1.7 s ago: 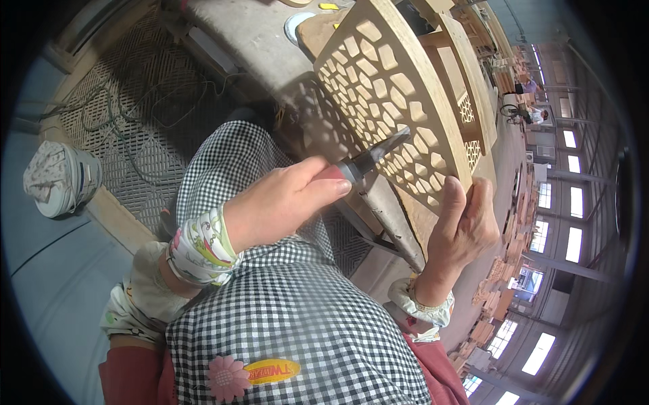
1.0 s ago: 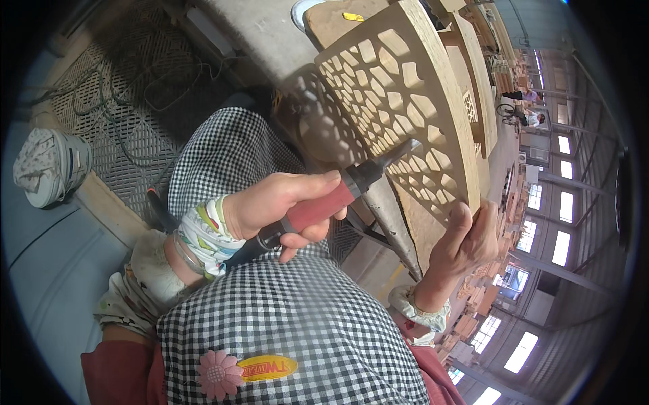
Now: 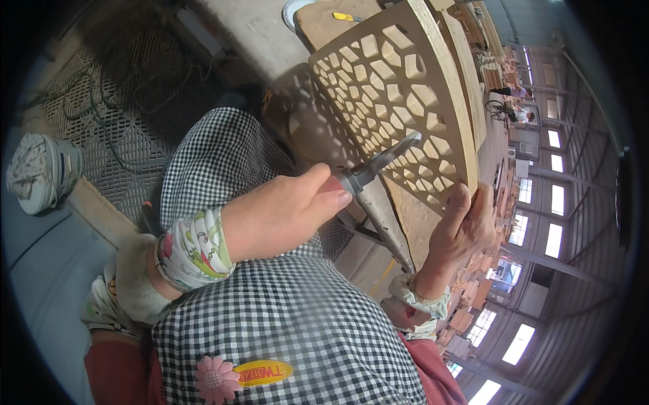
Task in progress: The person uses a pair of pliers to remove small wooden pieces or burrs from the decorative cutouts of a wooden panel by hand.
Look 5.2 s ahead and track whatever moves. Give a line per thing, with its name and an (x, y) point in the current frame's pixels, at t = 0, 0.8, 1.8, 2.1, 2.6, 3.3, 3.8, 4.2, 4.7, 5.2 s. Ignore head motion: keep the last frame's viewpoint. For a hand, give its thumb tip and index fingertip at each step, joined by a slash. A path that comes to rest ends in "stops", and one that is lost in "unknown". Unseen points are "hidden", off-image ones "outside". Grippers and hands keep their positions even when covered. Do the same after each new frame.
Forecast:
wooden lattice panel with cutouts: (401, 109) (431, 103) (429, 108) (433, 105) (409, 137) (400, 138) (412, 138) (419, 143) (412, 141) (411, 135)
red-handled tool with metal tip: (347, 182) (297, 158) (342, 117) (336, 118) (302, 163) (331, 142) (330, 144) (353, 137) (361, 124) (355, 126)
left hand: (338, 196)/(327, 190) (282, 189)/(271, 138) (322, 153)/(294, 117) (313, 156)/(287, 126) (291, 183)/(275, 171) (327, 162)/(306, 150) (317, 170)/(296, 148) (337, 160)/(323, 142) (348, 146)/(334, 131) (346, 148)/(329, 133)
right hand: (462, 178)/(461, 184) (482, 168)/(485, 163) (473, 152)/(486, 151) (480, 149)/(494, 147) (433, 88)/(432, 90) (400, 116)/(401, 105) (417, 89)/(414, 91) (420, 78)/(423, 94) (405, 72)/(408, 83) (406, 65)/(405, 72)

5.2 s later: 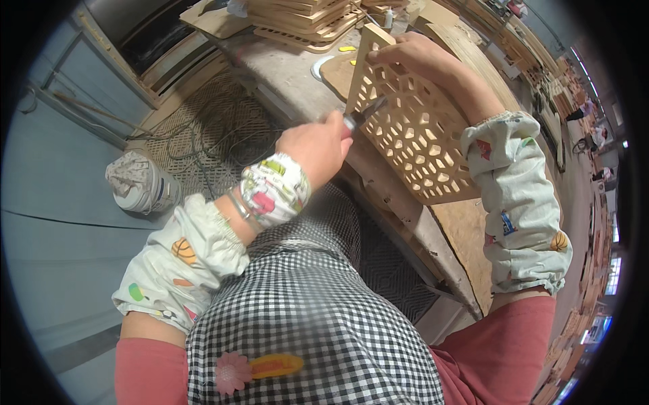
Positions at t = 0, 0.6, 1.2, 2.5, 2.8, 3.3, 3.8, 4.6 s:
wooden lattice panel with cutouts: (414, 124) (397, 119) (353, 107) (363, 105) (365, 106) (380, 113) (386, 109) (397, 112)
red-handled tool with metal tip: (350, 123) (312, 161) (327, 139) (320, 118) (318, 117) (322, 120) (314, 124) (331, 110)
left hand: (346, 143)/(328, 131) (306, 176)/(292, 174) (321, 151)/(312, 151) (313, 130)/(301, 133) (310, 128)/(298, 134) (315, 136)/(302, 136) (310, 143)/(292, 134) (325, 128)/(308, 117)
right hand: (369, 58)/(384, 68) (368, 64)/(384, 77) (344, 82)/(361, 82) (363, 77)/(376, 81) (365, 77)/(376, 79) (384, 69)/(388, 71) (387, 63)/(392, 69) (382, 61)/(396, 73)

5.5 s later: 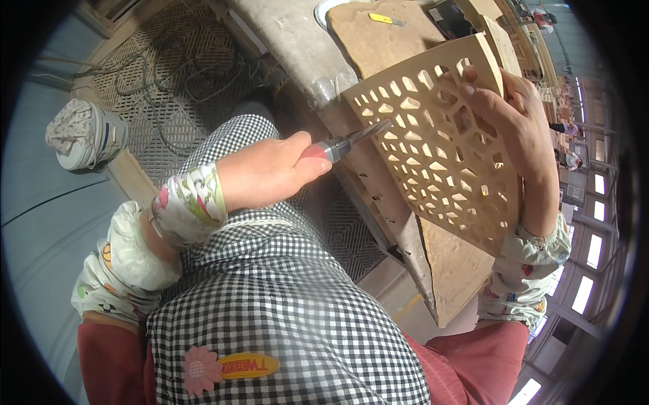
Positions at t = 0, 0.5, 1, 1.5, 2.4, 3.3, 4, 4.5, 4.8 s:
red-handled tool with metal tip: (329, 151) (346, 137) (345, 133) (325, 133) (330, 119) (326, 139) (322, 139) (310, 133) (323, 120)
left hand: (322, 162)/(299, 165) (344, 151)/(324, 149) (338, 149)/(318, 145) (318, 144)/(298, 142) (322, 133)/(305, 131) (323, 147)/(302, 145) (315, 150)/(299, 140) (307, 149)/(288, 135) (317, 134)/(300, 124)
right hand: (468, 88)/(464, 90) (466, 98)/(460, 94) (470, 102)/(462, 100) (473, 101)/(464, 94) (473, 100)/(464, 96) (471, 91)/(464, 86) (478, 87)/(468, 84) (476, 79)/(464, 78) (473, 83)/(463, 83)

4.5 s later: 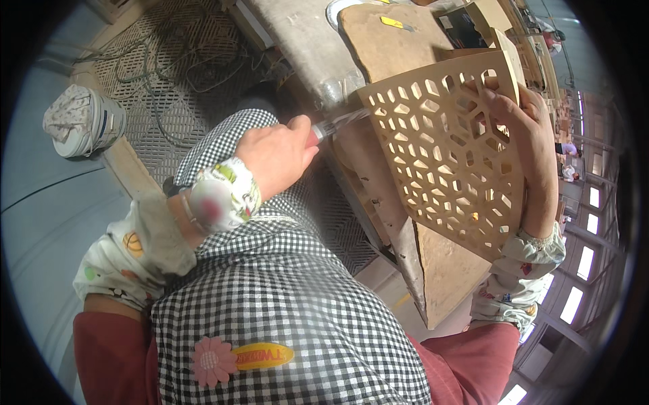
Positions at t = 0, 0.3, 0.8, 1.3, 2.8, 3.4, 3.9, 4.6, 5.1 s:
red-handled tool with metal tip: (318, 132) (332, 120) (321, 125) (329, 135) (353, 124) (343, 134) (324, 143) (290, 169) (352, 167)
left hand: (314, 147)/(296, 132) (324, 133)/(308, 122) (314, 139)/(298, 131) (312, 163)/(289, 137) (341, 149)/(309, 133) (331, 167)/(298, 143) (315, 176)/(282, 151) (284, 195)/(264, 162) (328, 196)/(322, 152)
right hand: (488, 93)/(475, 90) (485, 96)/(474, 95) (481, 108)/(472, 107) (477, 114)/(473, 114) (470, 115)/(463, 109) (467, 122)/(465, 119) (466, 119)/(472, 127) (503, 153)/(507, 172) (493, 202)/(489, 229)

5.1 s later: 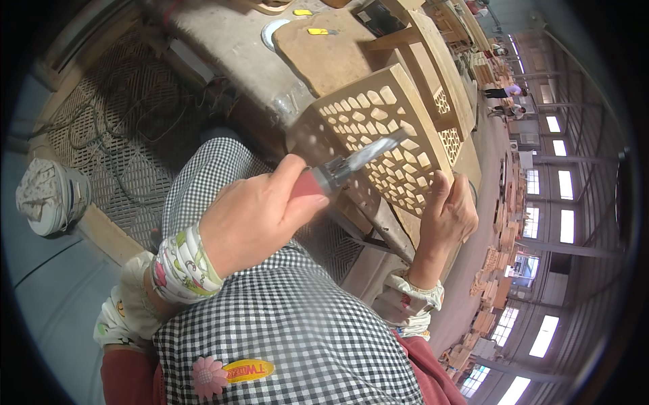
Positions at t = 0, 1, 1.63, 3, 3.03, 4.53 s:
red-handled tool with metal tip: (324, 178) (353, 168) (334, 205) (363, 193) (366, 188) (364, 183)
left hand: (314, 204)/(299, 173) (342, 190)/(322, 176) (325, 232)/(305, 212) (355, 215)/(333, 196) (357, 211)/(333, 193) (345, 207)/(325, 190)
right hand: (438, 169)/(444, 189) (430, 170)/(438, 193) (427, 172)/(440, 198) (433, 167)/(439, 194) (433, 166)/(439, 194) (438, 153)/(446, 181)

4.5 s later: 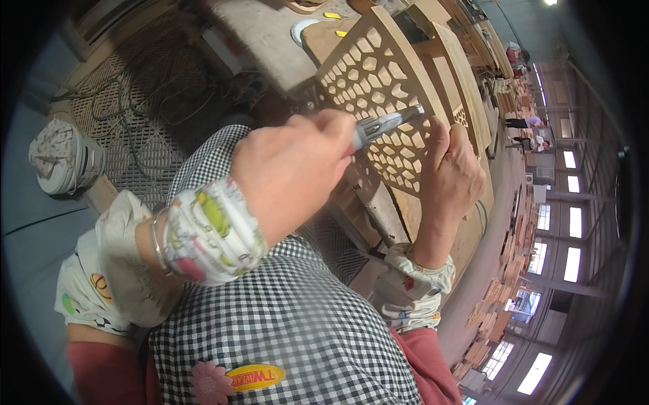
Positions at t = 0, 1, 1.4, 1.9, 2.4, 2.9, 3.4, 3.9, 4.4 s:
wooden lattice panel with cutouts: (383, 101) (382, 108) (383, 107) (382, 110) (391, 121) (391, 118) stops
red-handled tool with metal tip: (357, 135) (348, 159) (348, 157) (348, 147) (336, 166) (344, 162) (349, 157) (327, 142) (342, 135)
left hand: (338, 159)/(318, 135) (340, 178)/(321, 161) (342, 173)/(321, 159) (340, 165)/(320, 155) (329, 183)/(309, 173) (337, 175)/(319, 164) (342, 169)/(324, 161) (321, 161)/(305, 143) (330, 150)/(317, 133)
right hand: (433, 119)/(444, 153) (440, 132)/(446, 157) (433, 130)/(445, 162) (437, 127)/(445, 158) (439, 182)/(435, 177) (435, 183)/(431, 174) (439, 181)/(433, 173) (442, 173)/(435, 169) (436, 168)/(430, 166)

